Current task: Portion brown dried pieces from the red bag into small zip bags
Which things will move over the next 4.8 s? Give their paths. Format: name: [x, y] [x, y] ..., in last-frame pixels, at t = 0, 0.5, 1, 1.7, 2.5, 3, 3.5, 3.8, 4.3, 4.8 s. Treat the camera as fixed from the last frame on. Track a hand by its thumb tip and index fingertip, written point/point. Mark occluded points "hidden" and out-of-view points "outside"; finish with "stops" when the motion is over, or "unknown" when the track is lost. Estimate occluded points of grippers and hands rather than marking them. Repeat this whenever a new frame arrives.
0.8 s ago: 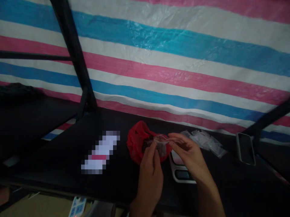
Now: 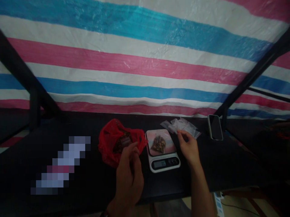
small clear zip bag: [159, 143] [159, 143] [161, 144] [143, 151] [144, 150] [143, 151] [143, 153] [139, 154] [134, 151] [140, 150]
left hand: [135, 154]/[139, 145] [121, 156]/[125, 149] [127, 153]/[131, 148] [142, 142]/[146, 147] [141, 144]/[146, 142] [141, 144]/[146, 143] [141, 146]/[146, 146] [136, 145]/[141, 147] [134, 145]/[137, 146] [136, 146]/[143, 146]
right hand: [178, 132]/[176, 132] [174, 131]/[170, 133] [168, 133]/[167, 136] [150, 143]/[150, 147] [148, 140]/[146, 142] [144, 142]/[143, 144] [144, 144]/[142, 146] [143, 142]/[140, 144] [136, 142]/[135, 144] [138, 143]/[138, 146]

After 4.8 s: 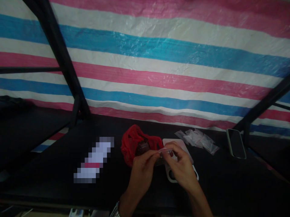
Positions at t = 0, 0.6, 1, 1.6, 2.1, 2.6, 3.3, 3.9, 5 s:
small clear zip bag: [163, 156] [165, 142] [166, 134] stops
small clear zip bag: hidden hidden hidden hidden hidden hidden [137, 153] [149, 147] [142, 148]
red plastic bag of dried pieces: [139, 145] [141, 149] [135, 151] [140, 146] [142, 145] [137, 145] stops
left hand: [159, 152]/[164, 153] [129, 148]/[128, 138] [118, 146]/[119, 146] [128, 149]/[127, 142] [136, 149]/[139, 145] [138, 147]/[141, 146] [136, 154]/[136, 146] [152, 156]/[150, 164] [140, 150]/[144, 160]
right hand: [161, 149]/[160, 152] [163, 131]/[164, 130] [147, 148]/[141, 144] [186, 135]/[186, 132] [181, 134]/[176, 132] [167, 127]/[164, 121] [141, 152]/[143, 142] [146, 157]/[149, 145] [151, 151]/[141, 152]

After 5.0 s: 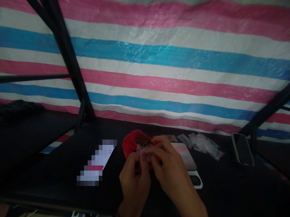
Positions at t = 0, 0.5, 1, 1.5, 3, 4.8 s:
small clear zip bag: [144, 152] [151, 161] [148, 165] [134, 158] [124, 151] [124, 148]
small clear plastic scoop: [149, 148] [149, 148] [149, 148] [149, 148] [144, 152] hidden
left hand: [142, 154]/[146, 164] [150, 169]/[153, 149] [149, 168]/[150, 152] [135, 157]/[135, 152] [130, 145]/[128, 144] [128, 143]/[128, 140]
right hand: [153, 155]/[143, 156] [156, 165]/[141, 168] [154, 169]/[142, 174] [150, 149]/[148, 148] [145, 151]/[144, 151] unknown

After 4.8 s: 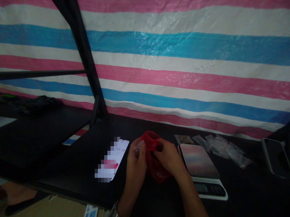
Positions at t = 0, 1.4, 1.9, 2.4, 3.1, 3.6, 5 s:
small clear zip bag: [139, 147] [144, 150] [147, 160] [148, 161] [154, 162] [155, 155] [164, 152]
small clear plastic scoop: hidden [167, 141] [165, 150] [165, 154] [167, 153] [176, 149] [171, 141]
left hand: [144, 142]/[142, 138] [148, 147]/[141, 140] [155, 164]/[148, 152] [156, 166]/[150, 150] [160, 165]/[153, 150] [163, 150]/[155, 139] [170, 151]/[165, 139]

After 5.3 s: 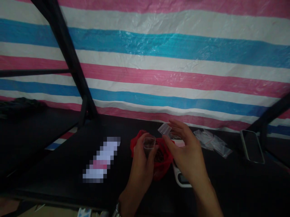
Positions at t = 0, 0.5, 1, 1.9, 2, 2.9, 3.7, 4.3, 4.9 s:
small clear zip bag: [149, 145] [139, 148] [133, 151] [125, 148] [123, 148] [142, 152] [144, 150] [156, 146] [173, 139]
small clear plastic scoop: [164, 130] [156, 142] [151, 146] [149, 145] [150, 144] [145, 143] hidden hidden [154, 146]
red plastic bag of dried pieces: [156, 156] [156, 156] [151, 160] [149, 160] [149, 159] [153, 159] stops
left hand: [153, 144]/[147, 135] [145, 143]/[142, 143] [142, 151]/[134, 145] [136, 149]/[130, 145] [135, 148]/[128, 143] [146, 150]/[142, 143] [145, 153]/[142, 144] unknown
right hand: [166, 135]/[167, 122] [155, 145]/[153, 136] [149, 153]/[146, 143] [145, 149]/[145, 141] [148, 147]/[148, 140] [147, 149]/[142, 135] [152, 150]/[147, 149] [164, 136]/[162, 137] [182, 130]/[181, 132]

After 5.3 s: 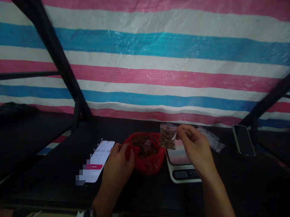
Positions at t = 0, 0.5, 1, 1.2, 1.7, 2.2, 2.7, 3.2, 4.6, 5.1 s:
small clear zip bag: [168, 136] [160, 137] [152, 155] [154, 159] [151, 162] [151, 151] [164, 157] [168, 148] [180, 149] [180, 149]
red plastic bag of dried pieces: [145, 153] [140, 149] stops
left hand: [131, 148]/[131, 146] [122, 159]/[122, 161] [145, 144]/[151, 150] [144, 147]/[147, 154] [143, 150]/[144, 157] [145, 149]/[147, 148] [158, 153]/[158, 154] [164, 135]/[164, 137] [115, 139]/[115, 135] [166, 161]/[167, 153]
right hand: [177, 127]/[176, 130] [166, 130]/[166, 132] [152, 140]/[150, 141] [152, 143]/[150, 145] [151, 147]/[147, 150] [155, 143]/[155, 143] [169, 145]/[169, 146] [174, 136]/[175, 132] [191, 134]/[187, 132] [196, 148]/[191, 150]

